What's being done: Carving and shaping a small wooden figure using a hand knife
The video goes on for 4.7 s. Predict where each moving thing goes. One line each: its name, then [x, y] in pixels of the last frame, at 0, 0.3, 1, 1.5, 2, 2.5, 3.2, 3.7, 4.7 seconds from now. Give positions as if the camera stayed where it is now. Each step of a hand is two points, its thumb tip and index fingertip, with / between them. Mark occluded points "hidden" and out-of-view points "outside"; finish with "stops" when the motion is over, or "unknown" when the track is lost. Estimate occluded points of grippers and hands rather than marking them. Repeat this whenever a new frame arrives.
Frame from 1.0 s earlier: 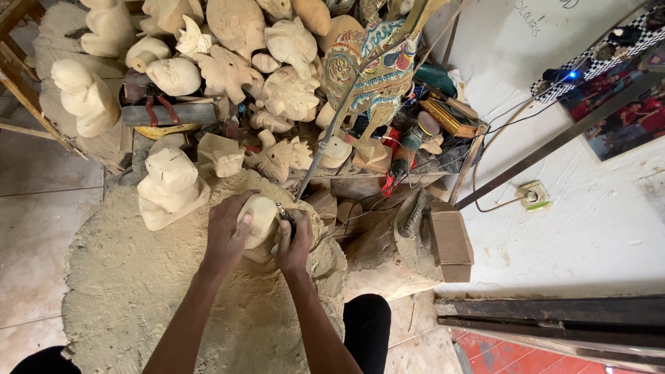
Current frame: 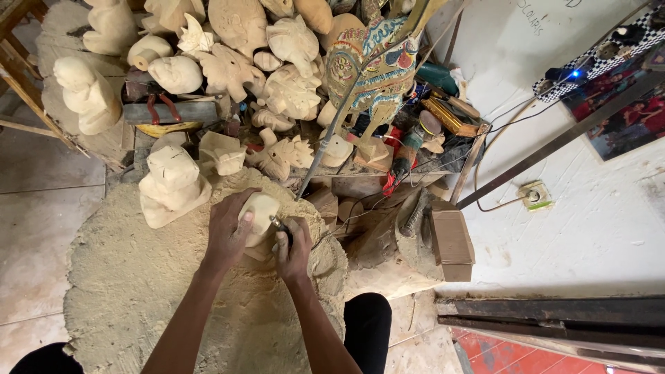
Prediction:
pale rough-carved wooden figure: [259, 222] [259, 223] [259, 222] [260, 222] [261, 223] [259, 222] [258, 231] stops
black rotary carving tool: [284, 230] [288, 220] [284, 229] [286, 226] [291, 220] [284, 228] [299, 226] [291, 221] [294, 222]
left hand: [250, 213]/[257, 190] [250, 212]/[257, 189] [250, 212]/[258, 189] [250, 213]/[258, 189] [250, 214]/[258, 190] [252, 217]/[252, 188] [266, 234]/[257, 191] [269, 230]/[265, 188] [266, 213]/[268, 188]
right hand: [282, 233]/[280, 222] [287, 219]/[286, 210] [282, 231]/[281, 220] [282, 229]/[283, 217] [286, 219]/[287, 211] [285, 231]/[283, 223] [294, 225]/[295, 219] [288, 223]/[287, 216] [290, 223]/[290, 217]

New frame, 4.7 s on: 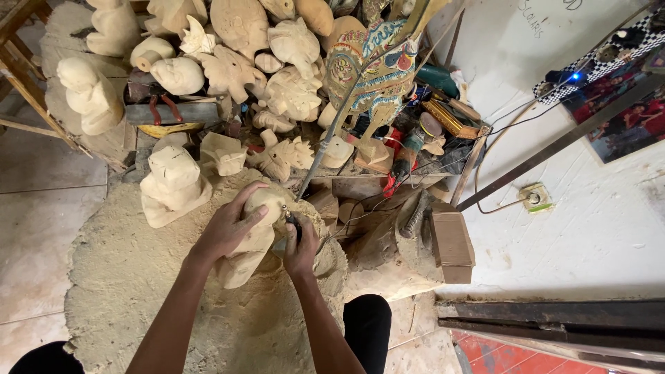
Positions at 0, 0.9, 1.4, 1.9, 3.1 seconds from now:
black rotary carving tool: [294, 222] [289, 218] [282, 222] [290, 218] [278, 226]
left hand: [266, 213]/[268, 188] [263, 203]/[265, 179] [260, 201]/[261, 177] [263, 201]/[263, 178] [252, 202]/[255, 179]
right hand: [290, 223]/[290, 217] [286, 219]/[286, 212] [280, 223]/[281, 215] [286, 218]/[288, 210] [275, 228]/[276, 219]

